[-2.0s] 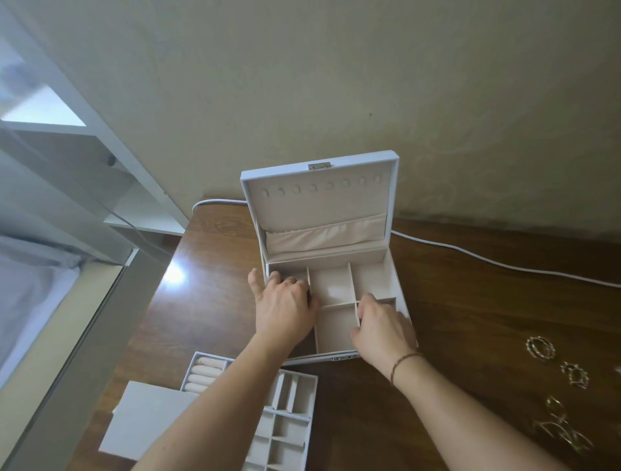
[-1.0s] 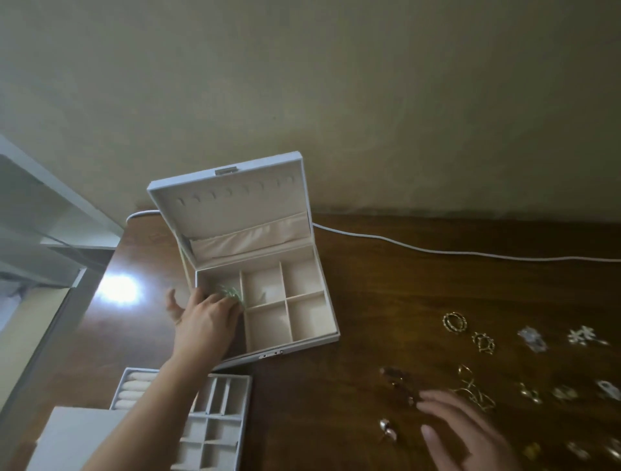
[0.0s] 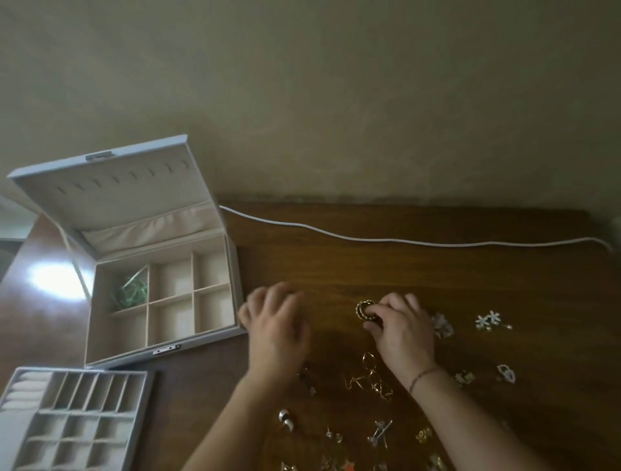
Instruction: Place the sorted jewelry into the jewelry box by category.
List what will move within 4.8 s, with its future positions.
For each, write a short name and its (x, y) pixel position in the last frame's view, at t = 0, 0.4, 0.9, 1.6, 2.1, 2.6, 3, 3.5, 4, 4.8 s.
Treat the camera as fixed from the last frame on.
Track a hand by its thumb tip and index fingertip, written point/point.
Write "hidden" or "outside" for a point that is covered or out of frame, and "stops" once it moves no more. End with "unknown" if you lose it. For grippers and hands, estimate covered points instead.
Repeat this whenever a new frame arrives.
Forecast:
gold beaded hoop earrings: (366, 310) (340, 303) (164, 283) (174, 273) stops
small studded gold hoop earrings: (390, 329) (390, 329) (390, 329) (390, 329) (390, 329) (395, 331) (369, 319) (209, 299) (173, 284) (177, 284)
left hand: (300, 318)/(303, 300) (281, 324)/(289, 312) (155, 314)/(150, 287) (146, 321)/(151, 306) (358, 343)/(361, 320) (386, 330)/(387, 318) (358, 321)/(367, 318) (158, 313)/(163, 291) (143, 342)/(134, 313) (164, 295)/(167, 296)
right hand: (364, 326)/(364, 315) (346, 315)/(341, 310) (165, 282)/(162, 278) (191, 293)/(190, 291) (408, 341)/(407, 322) (399, 328)/(394, 316) (367, 328)/(366, 313) (211, 297)/(204, 292) (170, 277)/(168, 277) (182, 303)/(177, 289)

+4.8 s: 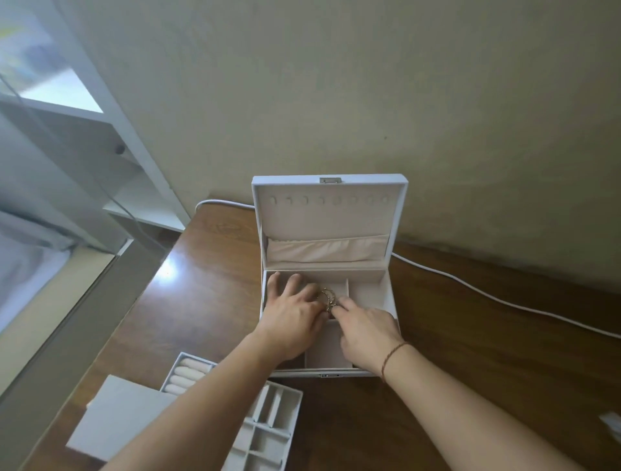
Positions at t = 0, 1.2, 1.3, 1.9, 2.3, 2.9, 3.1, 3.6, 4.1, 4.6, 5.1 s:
white hinged jewelry box: (328, 272) (328, 272) (328, 272) (328, 272) (328, 272) (328, 272) (328, 272) (325, 272) (401, 279) (407, 282) (408, 277)
clear crystal earrings: (611, 423) (611, 423) (605, 427) (612, 401) (464, 342) (451, 328) (447, 324) (437, 313) stops
left hand: (322, 316)/(314, 316) (589, 446)/(583, 409) (594, 448)/(584, 411) (507, 402)/(518, 392) (287, 339)/(283, 318) (282, 342)/(262, 305) (281, 340)/(260, 304) (310, 386)/(264, 297) (386, 390)/(344, 301) (398, 392)/(359, 326) (409, 395)/(357, 339)
right hand: (341, 330)/(331, 313) outside (618, 434)/outside outside (469, 319)/(456, 316) (365, 293)/(356, 292) (366, 296)/(351, 285) (390, 342)/(410, 300) (481, 356)/(487, 323) outside outside

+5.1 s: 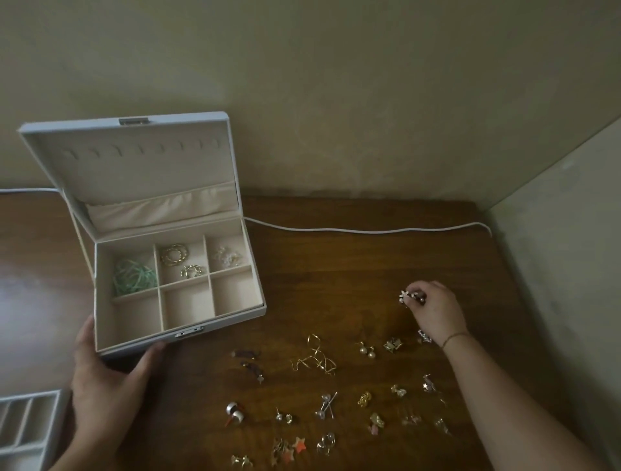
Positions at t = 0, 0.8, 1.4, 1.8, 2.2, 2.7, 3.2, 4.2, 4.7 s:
white flower earrings: (410, 296) (328, 276) (150, 278) (137, 306) (133, 326) stops
twisted gold wire earring: (321, 363) (321, 363) (321, 363) (321, 363) (321, 363) (321, 363) (321, 363) (319, 362) (301, 343)
twisted gold wire earring: (313, 348) (313, 348) (313, 348) (313, 348) (313, 348) (313, 348) (313, 348) (314, 347) (275, 341)
left hand: (166, 346)/(99, 311) (165, 345)/(103, 312) (159, 345)/(93, 313) (151, 342)/(90, 313) (152, 342)/(97, 314) (157, 344)/(95, 313) (154, 345)/(81, 317) (174, 371)/(145, 340) (133, 358)/(91, 333)
right hand: (405, 298)/(404, 292) (327, 282)/(329, 275) (148, 270)/(145, 265) (133, 300)/(131, 303) (125, 319)/(124, 320) (137, 302)/(128, 298) (272, 284)/(266, 273) (313, 361)/(315, 361) (302, 346)/(303, 346)

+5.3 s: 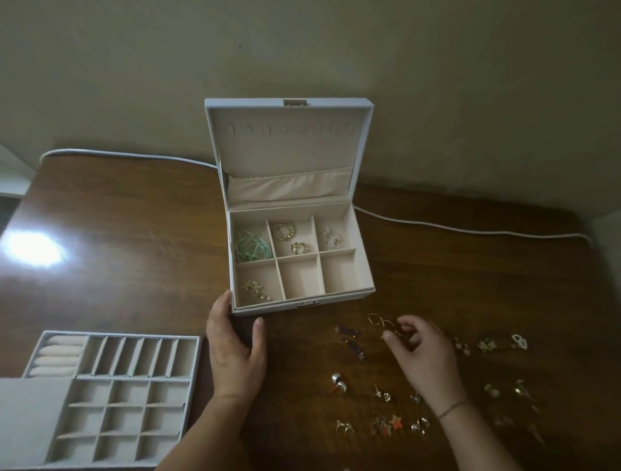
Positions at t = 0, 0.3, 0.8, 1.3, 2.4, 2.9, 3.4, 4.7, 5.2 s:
twisted gold wire earring: (395, 331) (388, 340) (401, 348) (358, 278) (293, 274) stops
twisted gold wire earring: (377, 320) (374, 323) (386, 336) (302, 328) (302, 328) (291, 308) (293, 275) (281, 277) (281, 277)
right hand: (386, 333)/(393, 319) (376, 343)/(383, 318) (387, 353)/(392, 338) (351, 279)/(351, 276) (316, 351)/(309, 325) (300, 323)/(301, 306) (303, 272)/(302, 267) (348, 359)/(342, 336) (348, 354)/(338, 343)

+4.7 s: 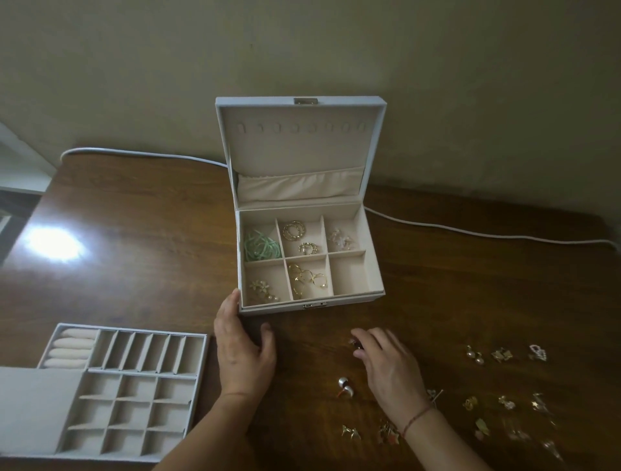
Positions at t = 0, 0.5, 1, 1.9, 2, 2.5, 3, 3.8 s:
white divided tray with flap: (107, 392) (107, 392) (107, 392) (107, 392) (107, 392) (107, 392) (116, 392) (248, 362)
dark purple earrings: (356, 343) (353, 349) (355, 260) (337, 274) stops
left hand: (263, 324)/(233, 290) (264, 324)/(235, 288) (264, 326)/(234, 289) (257, 311)/(240, 283) (250, 303)/(236, 273) (154, 329)/(138, 286) (85, 470)/(91, 333) (252, 432)/(231, 319)
right hand: (355, 363)/(349, 339) (356, 358)/(345, 346) (350, 260)/(343, 252) (369, 300)/(363, 276) (365, 297)/(360, 277) (224, 405)/(235, 356) outside/(185, 356) (338, 411)/(361, 329)

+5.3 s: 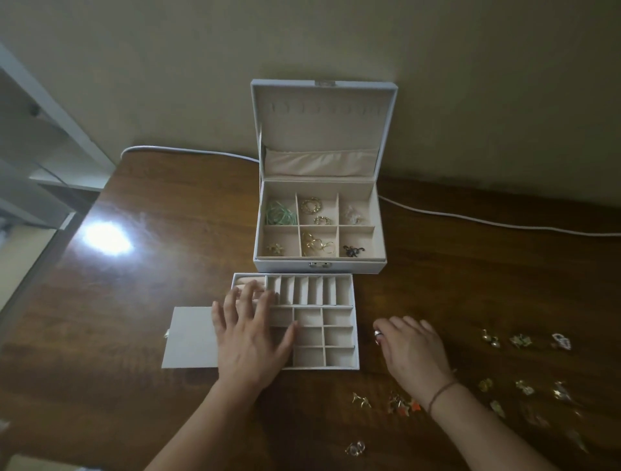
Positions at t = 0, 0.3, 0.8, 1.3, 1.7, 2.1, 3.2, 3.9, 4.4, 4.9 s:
chunky silver earrings: (378, 336) (369, 301) (344, 297) stops
small gold stud earrings: (402, 375) (402, 375) (402, 375) (402, 375) (399, 378) (376, 330) (304, 291) stops
left hand: (296, 321)/(273, 293) (300, 328)/(274, 291) (300, 325)/(273, 293) (300, 326)/(274, 293) (301, 326)/(271, 289) (328, 325)/(320, 280) (320, 318)/(317, 306) stops
right hand: (379, 341)/(374, 333) (371, 299)/(365, 288) (348, 285)/(340, 284) (393, 384)/(388, 354) (397, 392)/(394, 384) (374, 332)/(370, 325) (332, 297)/(326, 293) (435, 386)/(427, 379) (484, 389)/(493, 373) (475, 387)/(477, 365)

